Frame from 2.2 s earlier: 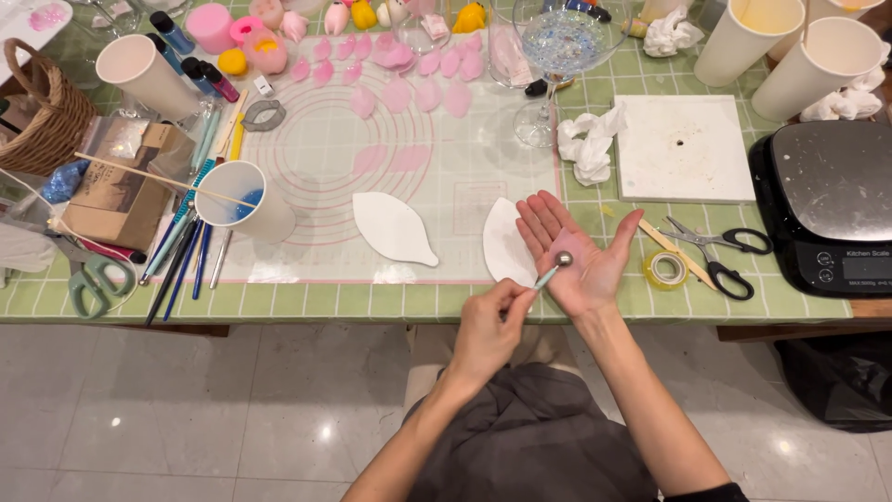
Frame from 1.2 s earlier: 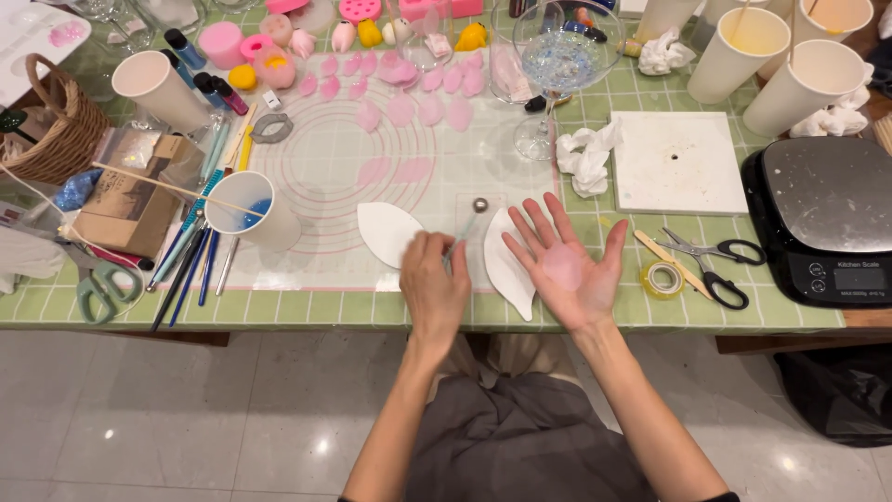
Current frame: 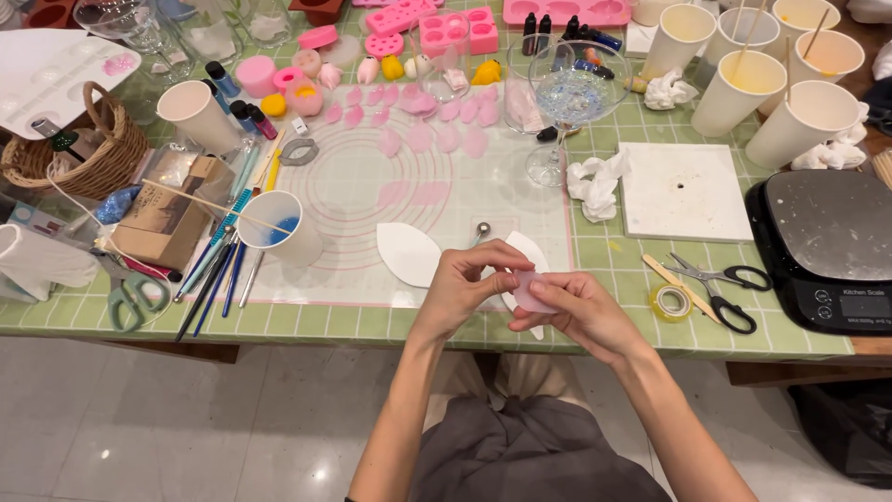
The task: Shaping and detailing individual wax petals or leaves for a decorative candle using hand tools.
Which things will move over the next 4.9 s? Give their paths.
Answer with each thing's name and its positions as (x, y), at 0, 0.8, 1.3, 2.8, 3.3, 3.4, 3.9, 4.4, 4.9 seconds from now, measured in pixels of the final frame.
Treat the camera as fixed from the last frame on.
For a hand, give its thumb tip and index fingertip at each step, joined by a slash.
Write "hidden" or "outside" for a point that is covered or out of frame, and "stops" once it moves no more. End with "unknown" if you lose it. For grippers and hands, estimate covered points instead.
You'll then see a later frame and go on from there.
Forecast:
thin pink wax petal: (531, 291) (528, 297) (528, 299) (527, 277) (528, 277) (528, 276) (492, 244) (412, 192) (349, 151)
left hand: (519, 282)/(528, 265) (517, 279)/(524, 271) (515, 280)/(524, 274) (525, 258)/(520, 250) (524, 256)/(522, 250) (523, 258)/(520, 255) (474, 239)/(474, 239) (347, 142)/(331, 145) (387, 173)/(401, 168)
right hand: (541, 285)/(517, 291) (533, 288)/(511, 296) (535, 290)/(513, 304) (536, 266)/(533, 253) (539, 257)/(534, 246) (539, 256)/(534, 245) (541, 251)/(534, 235) (562, 278)/(557, 264) (560, 278)/(555, 268)

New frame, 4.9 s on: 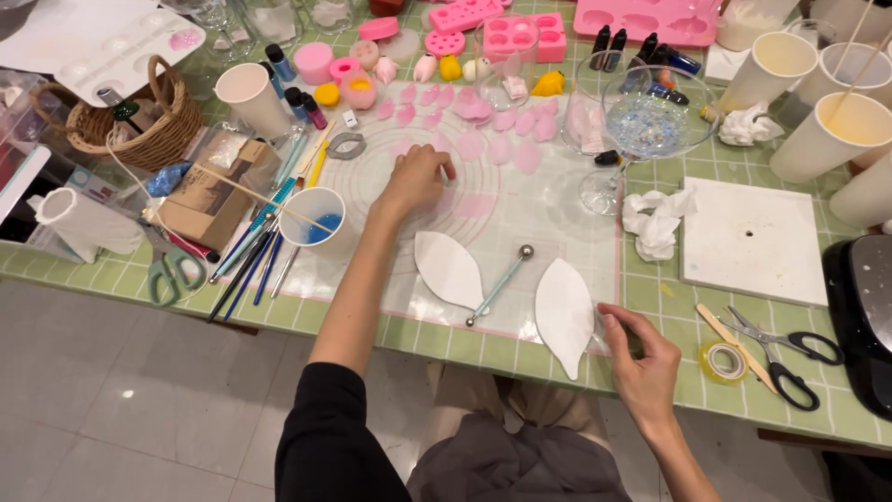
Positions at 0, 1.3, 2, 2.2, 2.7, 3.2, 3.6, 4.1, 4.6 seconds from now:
thin pink wax petal: hidden (432, 204) (568, 318) (569, 324) (562, 300) (559, 326) (568, 318) (571, 323) (563, 311)
left hand: (435, 179)/(450, 176) (434, 193)/(433, 185) (561, 300)/(558, 274) (557, 305)/(557, 282) (551, 304)/(555, 296) (544, 323)/(549, 313) (537, 313)/(544, 306) (545, 319)/(546, 312) (539, 309)/(540, 293)
right hand: (609, 320)/(604, 307) (618, 318)/(607, 308) (583, 349)/(570, 341) (588, 350)/(575, 345) (635, 330)/(624, 311) (611, 348)/(603, 325) (614, 328)/(589, 332) (608, 341)/(589, 336) (621, 331)/(618, 311)

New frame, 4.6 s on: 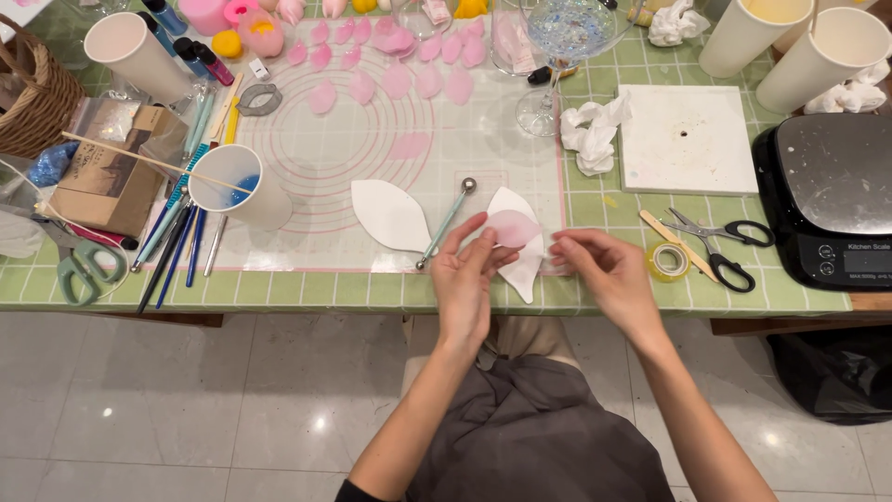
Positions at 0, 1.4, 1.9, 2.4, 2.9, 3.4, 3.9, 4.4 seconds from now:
thin pink wax petal: (511, 229) (514, 252) (517, 247) (520, 246) hidden hidden hidden hidden
white leaf-shaped veiner mold half: (390, 216) (390, 216) (394, 214) (445, 192) (525, 230) stops
left hand: (489, 232)/(489, 217) (515, 288)/(511, 267) (385, 227)/(353, 221) (425, 195)/(403, 171) (511, 225)/(495, 205) (512, 230)/(495, 211) (520, 244)/(507, 225) (523, 302)/(530, 293)
right hand: (571, 241)/(568, 223) (515, 231)/(522, 227) (517, 223)/(524, 224) (533, 195)/(519, 190) (554, 227)/(553, 216) (549, 231)/(550, 224) (549, 234)/(555, 222) (561, 284)/(547, 265)

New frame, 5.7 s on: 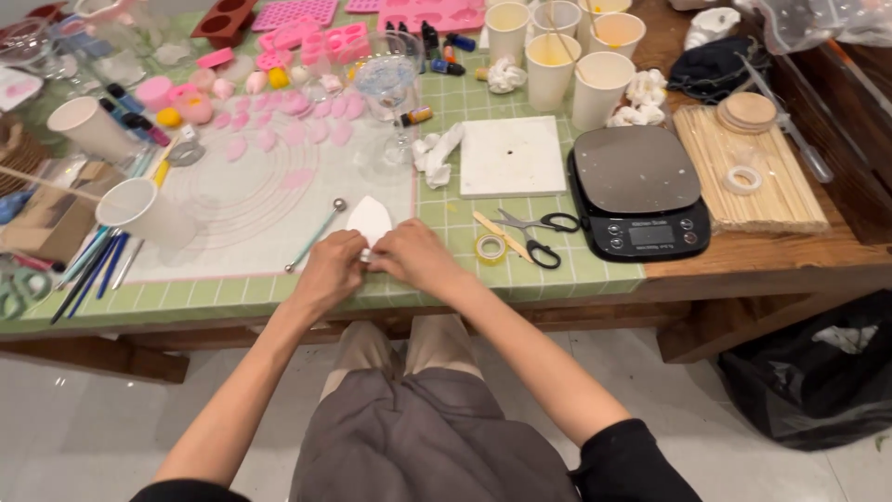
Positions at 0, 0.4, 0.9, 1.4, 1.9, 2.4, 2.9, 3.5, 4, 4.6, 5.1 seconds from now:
white leaf-shaped veiner mold half: (369, 227) (384, 236) (388, 232) (383, 237) (383, 235) (383, 231) (386, 233) stops
white leaf-shaped veiner mold half: hidden hidden hidden (282, 243) (281, 236) (278, 230) (282, 232) (288, 230) (281, 225) (287, 229) (289, 219)
left hand: (356, 260)/(365, 252) (385, 270)/(374, 263) (386, 264)/(380, 256) (389, 270)/(373, 258) (372, 261)/(376, 255) (382, 267)/(376, 240) (371, 255)/(374, 249) (375, 260)/(375, 243) (375, 260)/(375, 237) (379, 257)/(379, 239) (388, 253)/(389, 230)
right hand: (374, 269)/(380, 258) (397, 271)/(395, 261) (414, 260)/(403, 249) (410, 263)/(401, 250) (409, 258)/(399, 244) (413, 253)/(395, 243) (406, 266)/(395, 239) (414, 249)/(394, 236) stops

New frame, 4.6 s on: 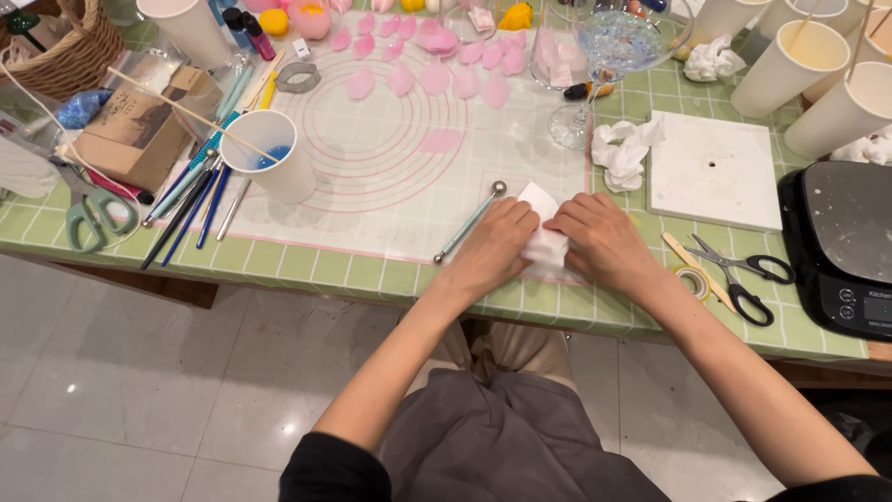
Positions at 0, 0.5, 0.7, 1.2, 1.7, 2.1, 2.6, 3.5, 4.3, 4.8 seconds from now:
white leaf-shaped veiner mold half: (545, 262) (548, 254) (546, 254) (537, 261) (546, 261) (546, 259) (546, 254) (546, 244) stops
left hand: (524, 251)/(533, 231) (536, 248)/(548, 222) (525, 251)/(540, 226) (515, 242)/(522, 240) (537, 267)/(536, 245) (520, 255)/(536, 247) (543, 264)/(555, 250) (526, 242)/(536, 235) (519, 237)/(532, 217) (519, 235)/(533, 219)
right hand: (572, 248)/(551, 225) (574, 246)/(549, 224) (573, 248)/(549, 227) (560, 257)/(551, 230) (570, 254)/(554, 240) (561, 265)/(554, 235) (570, 261)/(559, 246) (561, 253)/(558, 230) (551, 240)/(544, 221) (567, 237)/(549, 215)

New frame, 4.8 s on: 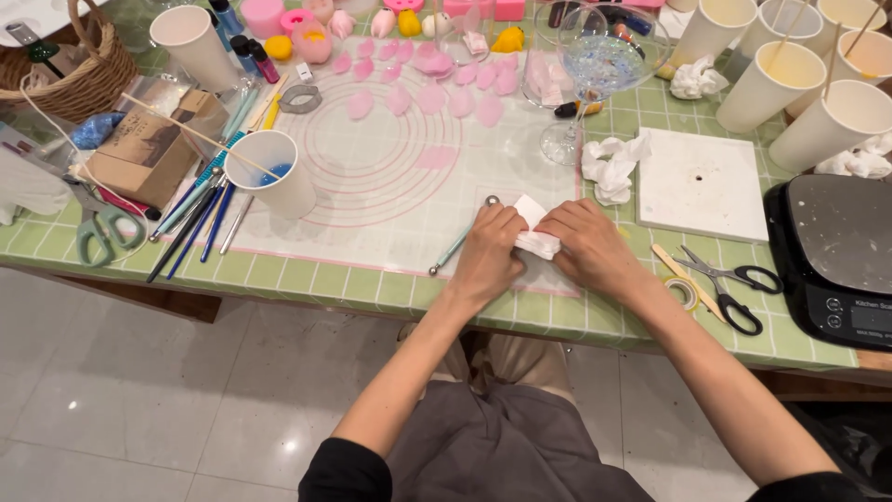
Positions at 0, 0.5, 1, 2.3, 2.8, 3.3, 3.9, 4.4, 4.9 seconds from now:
thin pink wax petal: hidden hidden hidden hidden (530, 260) (530, 260) (534, 252) (522, 240) (568, 274)
white leaf-shaped veiner mold half: (532, 226) (534, 224) (534, 229) (537, 246) (536, 229) (393, 212) (403, 225) stops
white leaf-shaped veiner mold half: (535, 251) (535, 243) (537, 246) (542, 289) (534, 276) (530, 256) (535, 256) (521, 268) (521, 268)
left hand: (508, 248)/(520, 232) (528, 249)/(530, 231) (524, 251)/(529, 235) (533, 290)/(535, 273) (523, 247)/(527, 242) (411, 232)/(404, 223) (530, 265)/(527, 254) (514, 248)/(519, 240) (474, 250)/(460, 240)
right hand: (555, 250)/(536, 228) (550, 249)/(535, 229) (548, 253)/(533, 235) (567, 271)/(539, 282) (556, 288)/(535, 275) (545, 306)/(536, 274) (547, 304)/(534, 276) (613, 226)/(541, 224) (637, 230)/(557, 206)

